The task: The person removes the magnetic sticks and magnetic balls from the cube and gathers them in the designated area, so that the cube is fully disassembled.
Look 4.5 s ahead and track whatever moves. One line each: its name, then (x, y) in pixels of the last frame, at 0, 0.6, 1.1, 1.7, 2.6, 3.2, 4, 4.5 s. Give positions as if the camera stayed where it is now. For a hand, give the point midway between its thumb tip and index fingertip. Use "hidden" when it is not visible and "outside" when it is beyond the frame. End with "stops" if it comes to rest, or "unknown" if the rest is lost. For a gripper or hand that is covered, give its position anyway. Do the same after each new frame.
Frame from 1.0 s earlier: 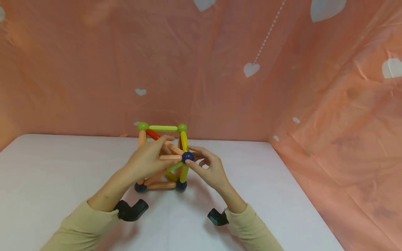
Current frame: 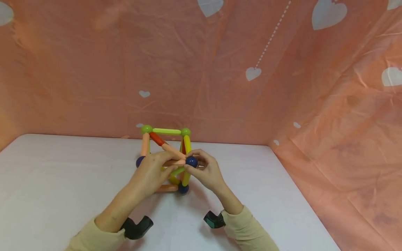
dark blue magnetic ball: (192, 162) (188, 161) (189, 161) (190, 161) (195, 161) (205, 151) (202, 146) (203, 145)
long peach magnetic stick: (175, 162) (173, 160) (170, 162) (171, 162) (169, 160) (168, 160) (164, 159) (159, 157)
left hand: (179, 165) (176, 161) (172, 163) (171, 163) (171, 162) (171, 163) (155, 160) (151, 160)
right hand: (183, 162) (180, 160) (179, 160) (178, 158) (185, 161) (198, 150) (200, 144) (201, 144)

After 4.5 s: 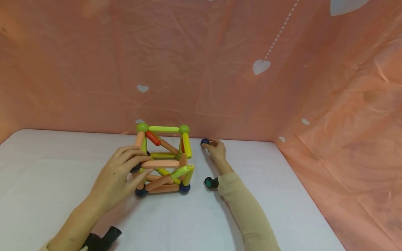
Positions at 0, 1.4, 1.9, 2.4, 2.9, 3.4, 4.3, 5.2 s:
long yellow magnetic stick: (187, 145) (187, 146) (190, 145) (206, 149) (217, 155) (224, 159) stops
left hand: (150, 165) (143, 167) (143, 165) (140, 165) stops
right hand: (203, 142) (185, 135) (185, 135) (203, 138) (215, 150) (221, 154) (201, 158) (182, 182)

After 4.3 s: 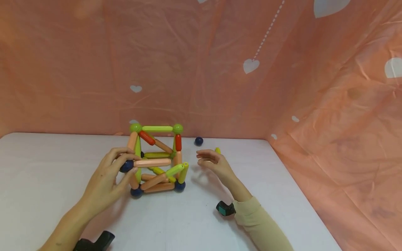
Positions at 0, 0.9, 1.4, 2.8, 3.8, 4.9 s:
long yellow magnetic stick: (183, 173) (188, 174) (196, 170) (226, 152) hidden (224, 153)
right hand: (196, 157) (178, 181) (184, 179) (225, 154) (200, 150) (169, 172)

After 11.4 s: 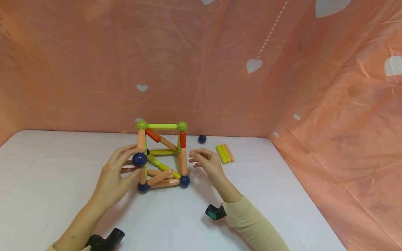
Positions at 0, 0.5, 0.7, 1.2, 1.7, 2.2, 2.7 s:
long peach magnetic stick: (160, 178) (160, 177) (161, 176) (162, 183) (163, 188) (187, 170) (216, 158)
right hand: (189, 153) (160, 169) (154, 176) (155, 185) (159, 185) (185, 169) (213, 155)

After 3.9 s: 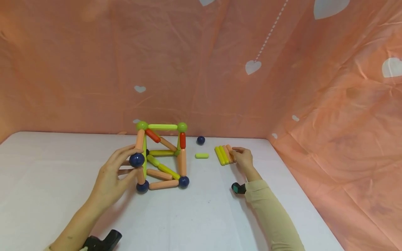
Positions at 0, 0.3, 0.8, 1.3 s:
right hand: (230, 150) (224, 147) (196, 143) (179, 137)

